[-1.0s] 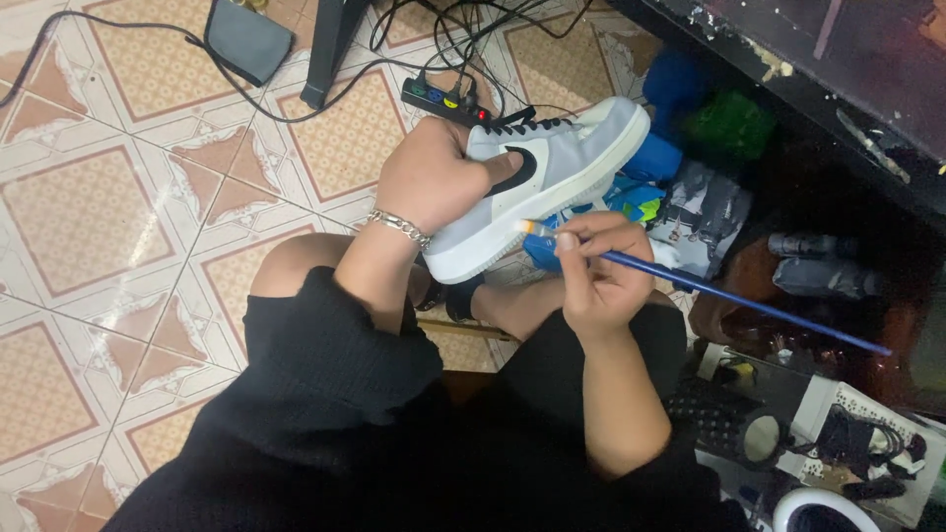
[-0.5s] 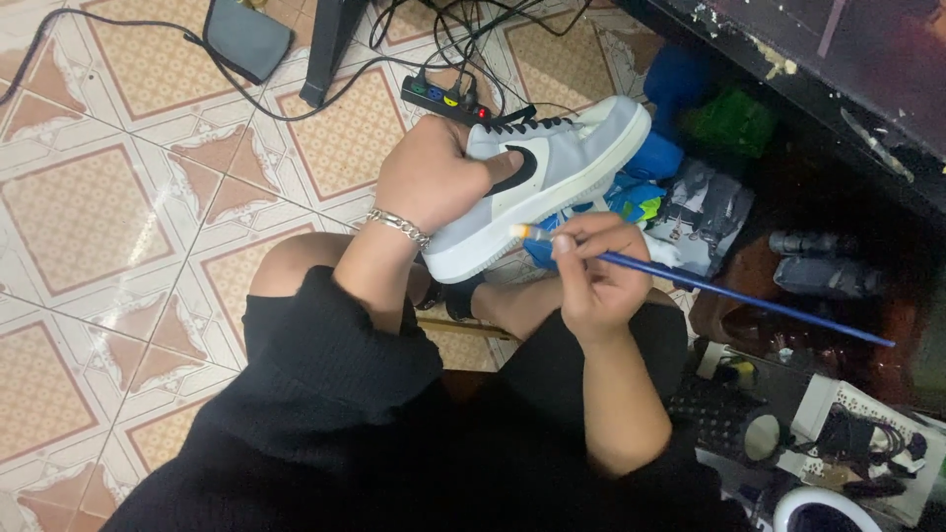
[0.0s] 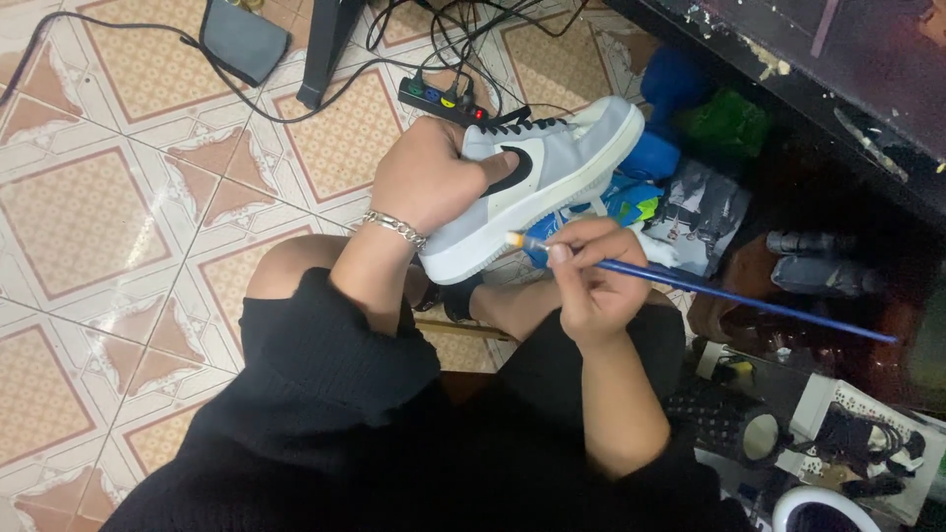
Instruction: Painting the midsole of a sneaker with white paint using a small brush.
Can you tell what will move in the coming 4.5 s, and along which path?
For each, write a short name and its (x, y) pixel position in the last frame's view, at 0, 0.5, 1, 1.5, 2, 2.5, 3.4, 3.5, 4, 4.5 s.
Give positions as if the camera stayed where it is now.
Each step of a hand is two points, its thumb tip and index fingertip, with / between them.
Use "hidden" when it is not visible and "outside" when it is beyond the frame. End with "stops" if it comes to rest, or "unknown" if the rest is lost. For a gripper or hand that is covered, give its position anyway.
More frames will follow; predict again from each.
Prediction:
blue-handled paintbrush: (704, 290) (708, 290) (707, 300) (699, 294) (704, 288) (704, 295) (707, 308) (710, 307) (723, 311) (715, 323)
right hand: (553, 239)/(577, 268) (564, 229)/(579, 261) (556, 237)/(577, 270) (547, 240)/(570, 273) (563, 231)/(578, 264) (551, 239)/(572, 272) (566, 228)/(581, 266) (569, 225)/(582, 260) (597, 217)/(601, 253) (585, 226)/(592, 267)

